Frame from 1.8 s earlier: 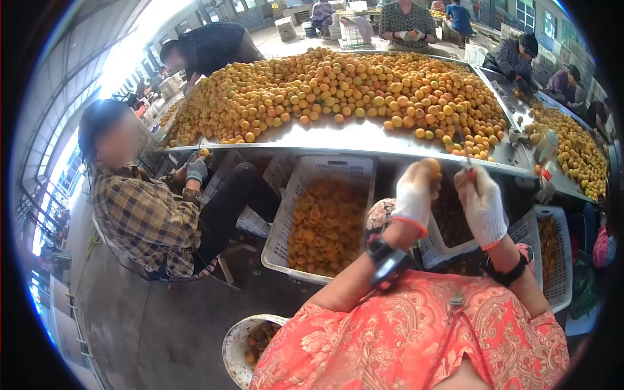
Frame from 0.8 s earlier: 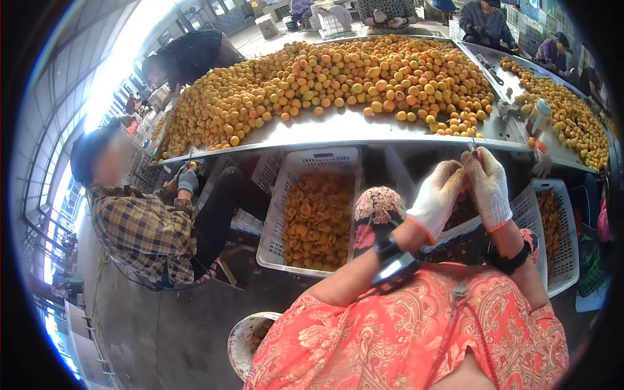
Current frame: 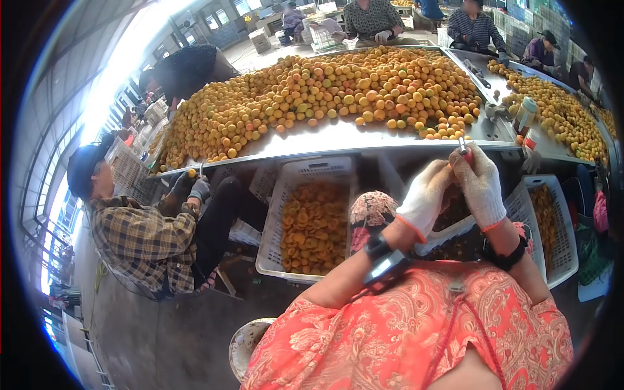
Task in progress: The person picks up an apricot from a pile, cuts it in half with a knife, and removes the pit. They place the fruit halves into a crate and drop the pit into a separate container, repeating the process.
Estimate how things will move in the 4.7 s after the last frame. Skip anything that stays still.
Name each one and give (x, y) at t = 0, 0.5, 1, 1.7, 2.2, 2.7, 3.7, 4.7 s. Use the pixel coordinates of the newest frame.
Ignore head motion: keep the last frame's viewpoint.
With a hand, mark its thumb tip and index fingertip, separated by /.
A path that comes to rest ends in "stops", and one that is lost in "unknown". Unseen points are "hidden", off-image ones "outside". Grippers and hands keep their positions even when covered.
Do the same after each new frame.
red-handled pitting knife: (464, 149) (466, 154) (473, 158) (476, 155) (469, 152) (450, 163) (481, 181) (474, 188)
small orange apricot: (449, 166) hidden hidden hidden hidden hidden (464, 169) (474, 164)
left hand: (449, 164)/(458, 171) (451, 160)/(465, 178) (456, 159)/(475, 167) (459, 168)/(475, 173) (456, 165)/(473, 168) (452, 185)/(469, 192) (460, 167)/(465, 165) (470, 161)/(476, 157)
right hand: (455, 154)/(457, 162) (458, 160)/(465, 168) (463, 160)/(470, 171) (471, 162)/(477, 165) (464, 161)/(470, 161) (454, 177)/(458, 174) (478, 195)/(483, 191) (472, 198)/(473, 199)

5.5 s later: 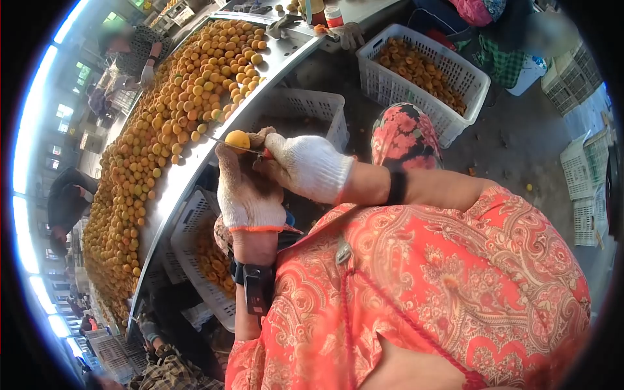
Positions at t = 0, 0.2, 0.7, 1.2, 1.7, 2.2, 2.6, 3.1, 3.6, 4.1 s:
red-handled pitting knife: (259, 152) (259, 152) (267, 158) (250, 118) (259, 106) (256, 108) (256, 139) (256, 136) (266, 132) (266, 133)
small orange apricot: (237, 142) (233, 144) (221, 154) (260, 148) hidden hidden hidden (267, 159) (268, 152) (272, 159)
left hand: (214, 149)/(247, 134) (220, 149)/(239, 135) (212, 153)/(227, 143) (260, 144)/(256, 127) (262, 139)/(283, 142) (247, 131)/(282, 129) (264, 145)/(295, 131) (253, 146)/(278, 151) (251, 145)/(271, 150) (260, 147)/(275, 154)
right hand: (261, 167)/(271, 153) (262, 168)/(274, 155) (259, 166)/(269, 160) (249, 128)/(261, 138) (253, 121)/(270, 132) (252, 121)/(270, 126) (267, 150)/(272, 142) (265, 144)/(272, 137) (272, 148)/(276, 144) (272, 153)/(270, 145)

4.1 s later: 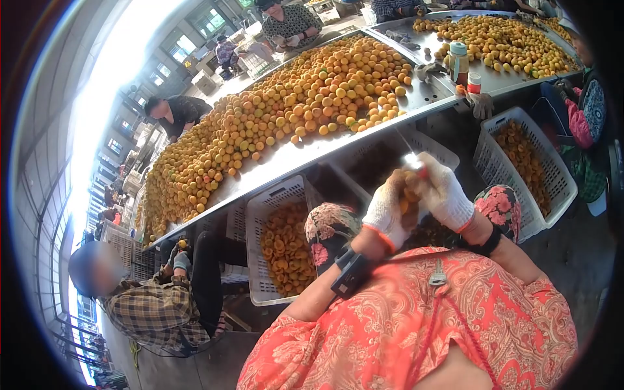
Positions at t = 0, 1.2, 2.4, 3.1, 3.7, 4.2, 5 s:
red-handled pitting knife: (414, 162) (473, 132) (464, 127) (451, 139) (454, 143) (448, 142) (440, 147)
small orange apricot: (408, 183) (420, 188) hidden (302, 199) (297, 191) hidden hidden
left hand: (402, 170)/(410, 181) (423, 191)/(429, 185) (430, 187)/(431, 179) (305, 177)/(305, 181) (299, 168)/(300, 176) (306, 141)/(306, 137) (326, 125)/(327, 119)
right hand: (412, 179)/(413, 172) (451, 121)/(442, 139) (449, 117)/(446, 139) (437, 136)/(437, 143) (442, 142)/(442, 150) (435, 143)/(436, 152) (429, 150)/(430, 156)

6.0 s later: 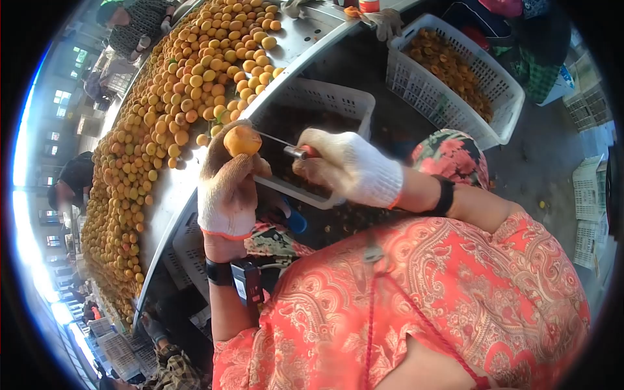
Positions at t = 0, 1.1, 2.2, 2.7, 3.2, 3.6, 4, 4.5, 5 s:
red-handled pitting knife: (297, 150) (320, 188) (327, 184) (331, 173) (334, 164) (338, 166) (342, 171) (331, 191) (329, 192)
large orange apricot: (242, 141) (272, 174) (289, 169) (299, 155) (298, 144) (299, 146) (287, 148) (276, 167) (278, 168)
left hand: (243, 160)/(243, 123) (272, 180)/(279, 151) (284, 170)/(282, 147) (281, 158)/(313, 143) (270, 146)/(299, 135) (263, 141)/(314, 135) (255, 143)/(306, 143) (250, 172)/(293, 152) (255, 173)/(285, 156)
right hand: (298, 171)/(309, 161) (317, 212)/(330, 196) (326, 208)/(340, 189) (330, 199)/(343, 180) (339, 184)/(348, 168) (339, 184)/(353, 171) (338, 191)/(352, 177) (331, 218)/(340, 202) (329, 216)/(340, 195)

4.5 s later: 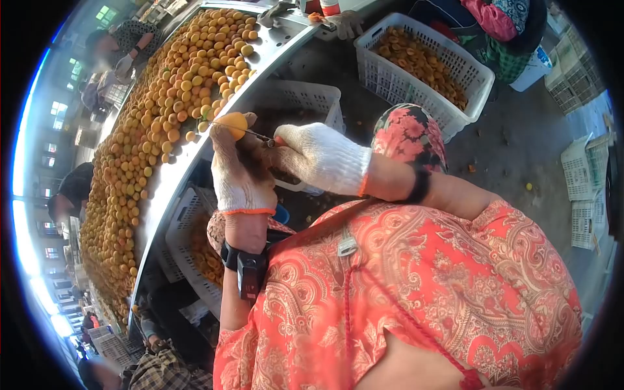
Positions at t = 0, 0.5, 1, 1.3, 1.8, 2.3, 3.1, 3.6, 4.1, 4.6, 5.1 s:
red-handled pitting knife: (270, 139) (270, 143) (269, 141) (292, 142) (266, 126) (269, 128) (256, 130) (286, 91) (247, 119) (206, 166) (179, 323)
large orange apricot: (231, 126) (234, 128) (233, 127) (218, 137) (265, 137) (272, 147) (254, 147) (253, 135) (231, 170) (198, 230) (196, 260)
left hand: (211, 126)/(246, 117) (216, 128)/(241, 121) (210, 126)/(238, 117) (197, 137)/(239, 133) (262, 133)/(279, 126) (248, 138)/(271, 133) (242, 144)/(257, 129) (223, 143)/(258, 135) (226, 178)/(240, 167) (200, 237)/(202, 223) (202, 295)/(205, 281)
right hand: (268, 157)/(281, 152) (268, 158)/(282, 148) (273, 158)/(286, 146) (287, 159)/(302, 136) (270, 161)/(269, 126) (274, 163)/(258, 127) (254, 160)/(258, 141) (269, 115)/(271, 119) (231, 150)/(237, 157) (196, 180)/(215, 175) (193, 335)/(195, 325)

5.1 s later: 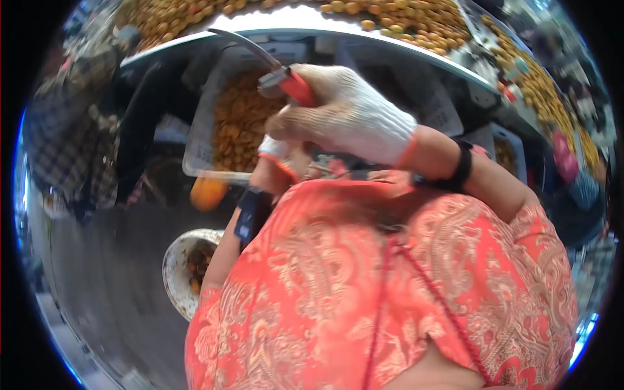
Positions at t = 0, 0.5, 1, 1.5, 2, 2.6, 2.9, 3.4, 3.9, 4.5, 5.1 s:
red-handled pitting knife: (285, 77) (396, 59) (416, 75) (449, 79) (482, 95) (486, 89) (467, 89) (460, 93) (450, 103) (464, 91) (473, 93)
large orange apricot: (386, 77) (373, 89) (405, 99) (434, 89) (469, 104) (449, 88) (422, 71) hidden hidden hidden hidden
pale yellow apricot: (368, 25) (368, 25) (368, 25) (368, 25) (368, 25) (368, 25) (368, 25) (368, 25) (393, 29) (442, 42) (463, 61)
left hand: (305, 99)/(315, 96) (371, 94)/(375, 87) (393, 80)/(399, 97) (424, 74)/(427, 86) (458, 75)/(458, 105) (447, 73)/(449, 91) (415, 58)/(418, 71) (329, 7)/(328, 8) (386, 35)/(380, 31) (450, 47)/(451, 39) (474, 72)/(473, 56)
right hand: (285, 106)/(287, 104) (391, 84)/(380, 91) (412, 119)/(418, 96) (443, 112)/(448, 95) (472, 114)/(480, 97) (474, 94)/(487, 88) (464, 101)/(471, 91) (452, 104)/(454, 104) (445, 109)/(445, 112) (460, 95)/(458, 99) (468, 100)/(468, 105)

